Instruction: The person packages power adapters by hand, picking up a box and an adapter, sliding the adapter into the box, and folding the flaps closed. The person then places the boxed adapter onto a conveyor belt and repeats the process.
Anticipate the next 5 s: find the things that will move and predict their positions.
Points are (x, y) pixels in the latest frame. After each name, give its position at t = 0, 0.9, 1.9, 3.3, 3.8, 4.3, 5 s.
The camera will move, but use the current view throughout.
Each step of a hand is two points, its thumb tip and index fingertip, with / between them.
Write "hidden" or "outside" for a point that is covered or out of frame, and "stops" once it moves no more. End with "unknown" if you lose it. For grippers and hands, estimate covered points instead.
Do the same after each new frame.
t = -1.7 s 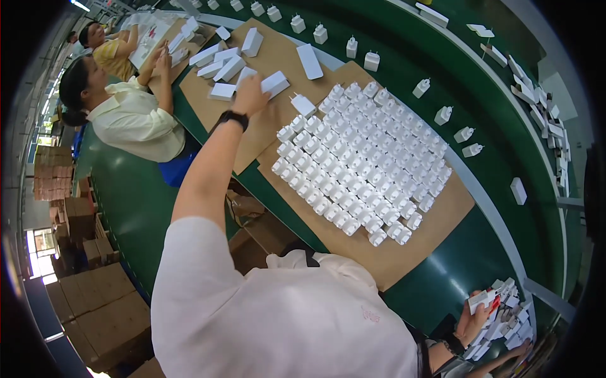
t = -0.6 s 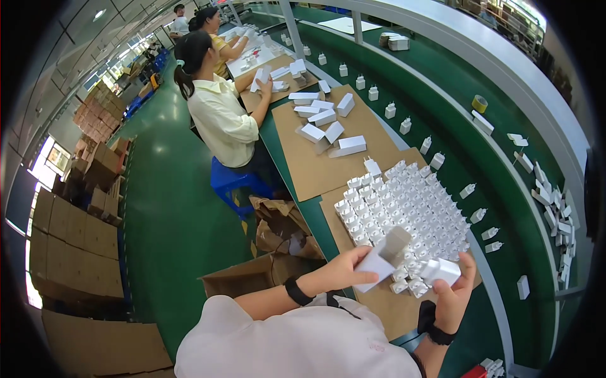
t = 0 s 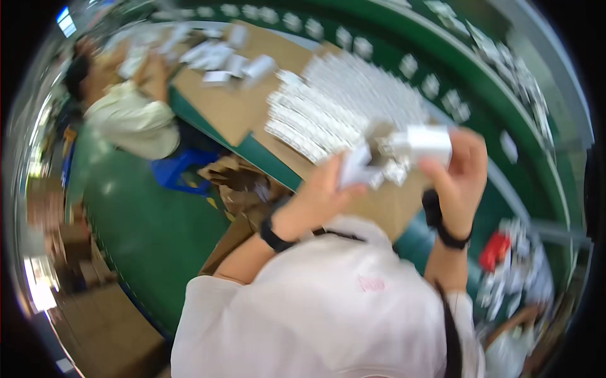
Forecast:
small white cardboard box: (358, 163) (394, 171) (431, 178) (512, 157) (519, 141) stops
white power adapter: (426, 144) (390, 170) hidden hidden hidden hidden hidden
white power adapter: (461, 112) (461, 112) (461, 112) (461, 112) (494, 144) (461, 129) (441, 126)
white power adapter: (452, 100) (452, 100) (452, 100) (452, 100) (452, 100) (446, 128) (431, 122)
white power adapter: (430, 86) (430, 86) (430, 86) (430, 86) (430, 86) (430, 86) (476, 132)
left hand: (367, 188)/(355, 155) (377, 195)/(374, 157) (397, 209)/(396, 166) unknown
right hand: (424, 162)/(447, 134) (396, 194)/(403, 163) (417, 195)/(413, 179) (512, 159)/(513, 156) (482, 150)/(496, 131) (447, 134)/(453, 121) (475, 133)/(483, 117)

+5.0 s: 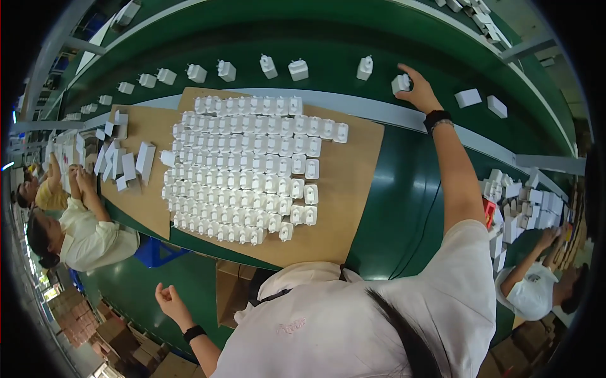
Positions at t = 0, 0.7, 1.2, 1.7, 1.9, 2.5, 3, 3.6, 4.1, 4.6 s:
white power adapter: (401, 84) (375, 110) (340, 151) (336, 147) stops
white power adapter: (365, 68) (358, 110) (326, 151) stops
white power adapter: (298, 69) (298, 69) (298, 69) (298, 69) (310, 69) (310, 68) (350, 186) (335, 169) stops
white power adapter: (269, 66) (269, 66) (269, 66) (269, 66) (269, 66) (286, 72) (326, 185) (321, 170) stops
white power adapter: (226, 70) (226, 70) (226, 70) (226, 70) (226, 70) (226, 70) (226, 70) (226, 70) (226, 70) (255, 67)
white power adapter: (197, 73) (197, 73) (197, 73) (197, 73) (197, 73) (197, 73) (197, 73) (197, 73) (197, 73) (241, 69)
left hand: (171, 288)/(162, 284) (219, 309)/(215, 307) (229, 304)/(226, 302) (236, 309)/(235, 308) (239, 313)/(239, 312) (234, 310)/(233, 309) (232, 294)/(231, 293) (238, 302)/(238, 301) (237, 298)/(237, 296) (240, 315)/(241, 315)
right hand: (399, 89)/(401, 63) (365, 124)/(368, 99) (334, 164)/(341, 138) (348, 78)/(354, 52) (324, 78)/(331, 52) (314, 80)/(311, 59) (344, 190)/(346, 166) (339, 184)/(362, 155) (346, 93)/(349, 64) (268, 80)/(263, 58)

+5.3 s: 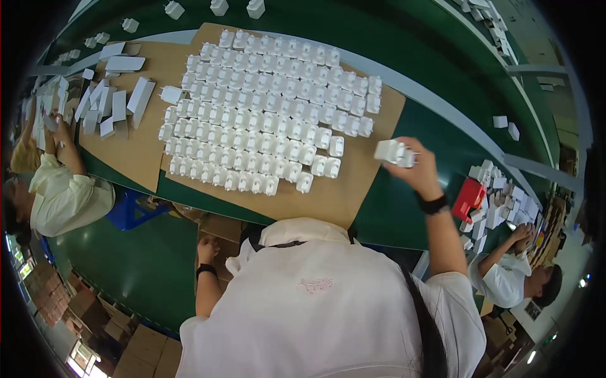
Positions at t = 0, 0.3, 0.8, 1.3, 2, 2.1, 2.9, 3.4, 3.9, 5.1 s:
small white cardboard box: (140, 96) (140, 96) (140, 96) (140, 96) (140, 96) (140, 96) (138, 78) (102, 182) (248, 194) (317, 222)
white power adapter: (404, 156) (364, 159) (359, 156) (359, 156) (359, 156) (359, 156) (359, 156) (359, 156) (359, 156) hidden
white power adapter: (387, 151) (351, 155) (347, 151) (347, 151) (347, 151) (347, 151) (347, 151) (347, 151) (347, 151) hidden
white power adapter: (256, 8) (256, 8) (256, 8) (256, 8) (253, 6) (248, 5) (426, 170) (360, 187) (355, 182) (367, 277)
white power adapter: (219, 6) (219, 6) (219, 6) (219, 6) (231, 4) (228, 8) (403, 162) (352, 186) (347, 184) hidden
left hand: (213, 238)/(213, 238) (205, 241)/(205, 240) (200, 236)/(201, 234) (185, 233)/(184, 232) (205, 247)/(206, 246) (204, 249)/(205, 247) (139, 85)/(129, 69) (87, 197)/(81, 190) (216, 209)/(253, 196) (317, 260)/(322, 214)
right hand: (391, 158)/(398, 136) (350, 161)/(360, 138) (362, 161)/(378, 141) (325, 13)/outside (264, 15)/outside (261, 15)/outside (415, 180)/(424, 151) (353, 191)/(355, 169) (343, 184)/(363, 162) (366, 254)/(381, 231)

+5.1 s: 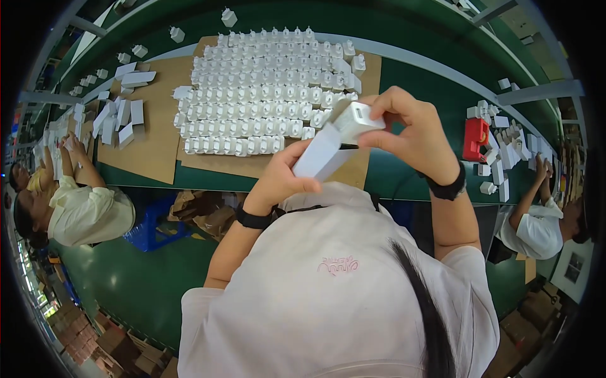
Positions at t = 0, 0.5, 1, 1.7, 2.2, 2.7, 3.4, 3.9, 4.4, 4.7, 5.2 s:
small white cardboard box: (320, 154) (318, 158) (324, 121) (379, 29) stops
small white cardboard box: (137, 112) (137, 112) (137, 112) (129, 107) (143, 110) (161, 84) (254, 116) (285, 134) (279, 132) (296, 111) (383, 31)
white power adapter: (357, 121) (320, 126) hidden hidden hidden hidden hidden hidden hidden hidden hidden
white power adapter: (229, 17) (229, 17) (229, 17) (229, 17) outside (271, 17) (297, 85) (313, 119) hidden hidden hidden
left hand: (324, 179)/(323, 142) (312, 180)/(320, 137) (277, 142)/(269, 99) (138, 118)/(142, 103) (137, 120)/(143, 102) (146, 96)/(148, 86) (281, 130)/(241, 104) (294, 144)/(271, 114) (309, 143)/(267, 114) (311, 135)/(267, 91) (152, 121)/(142, 110)
right hand: (365, 144)/(369, 113) (345, 141)/(342, 137) (334, 118)/(334, 74) (310, 5)/outside (281, 5)/outside (341, 44)/(343, 42) (315, 105)/(315, 79) (324, 125)/(325, 96) (318, 100)/(311, 86) (317, 102)/(317, 61) (385, 22)/(389, 19)

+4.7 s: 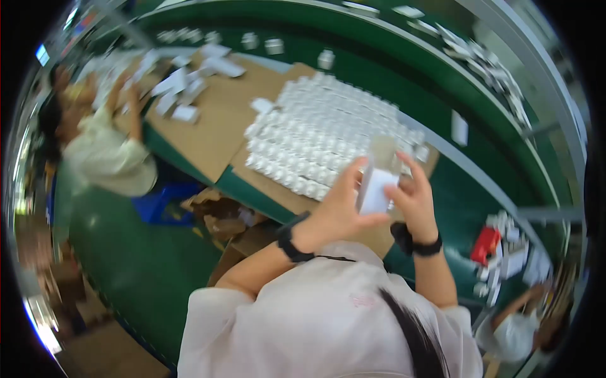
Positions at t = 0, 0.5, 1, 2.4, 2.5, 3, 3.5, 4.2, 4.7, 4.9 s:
small white cardboard box: (378, 189) (446, 119) hidden (477, 141) stops
small white cardboard box: (223, 66) (223, 66) (227, 70) (426, 214) (425, 216) (421, 250) (425, 249) (463, 148) (444, 115) (462, 126)
white power adapter: (326, 60) (326, 60) (326, 60) (483, 237) (487, 240) (487, 238) (464, 237) hidden hidden hidden
left hand: (379, 211)/(357, 158) (220, 115)/(216, 99) (215, 70)/(227, 63) (420, 229)/(429, 196) (418, 227)/(430, 198) (417, 250)/(433, 215) (429, 233)/(434, 225) (479, 254)/(503, 223) (394, 164)/(406, 149) (290, 131)/(293, 124)
right hand: (392, 186)/(405, 150) (452, 117)/(456, 115) (348, 73)/(344, 55) (464, 241)/(488, 233) (471, 241)/(493, 234) (468, 246)/(489, 230) (450, 251)/(461, 236) (458, 157)/(465, 151) (444, 127)/(451, 120) (427, 163)/(428, 145)

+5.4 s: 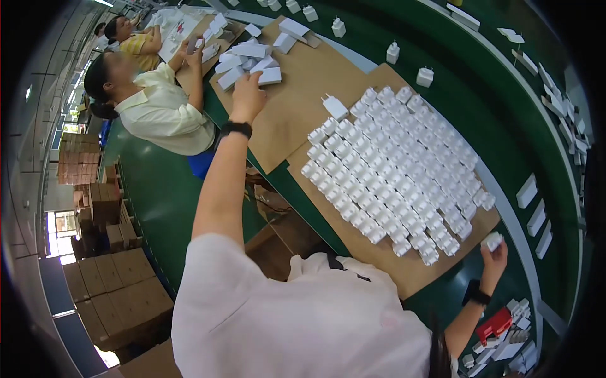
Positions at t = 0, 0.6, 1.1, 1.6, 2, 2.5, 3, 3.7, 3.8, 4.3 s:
small white cardboard box: (262, 68) (330, 131) (417, 268) (428, 291) (425, 274) (524, 192) (526, 183) stops
small white cardboard box: hidden hidden hidden hidden hidden hidden (281, 60) (300, 63) (359, 133) (434, 272)
white power adapter: (493, 242) (478, 263) (403, 328) (467, 344) (437, 285) hidden hidden hidden hidden hidden
white power adapter: (425, 77) (425, 77) (425, 77) (425, 77) (425, 77) (425, 77) (425, 77) (535, 222) (511, 229) (465, 301)
left hand: (267, 89)/(264, 75) (335, 151)/(357, 141) (419, 287)/(424, 246) (420, 306)/(430, 278) (426, 300)/(430, 263) (350, 181)/(339, 153) (283, 98)/(292, 79) (306, 78)/(300, 64) (366, 134)/(349, 91) (421, 273)/(442, 239)
right hand: (486, 248)/(496, 237) (477, 275)/(482, 231) (399, 334)/(409, 300) (452, 330)/(474, 322) (473, 318)/(494, 303) (534, 200)/(539, 191) (478, 122)/(478, 98) (548, 254)/(545, 232) (511, 249)/(517, 225) (448, 278)/(476, 255)

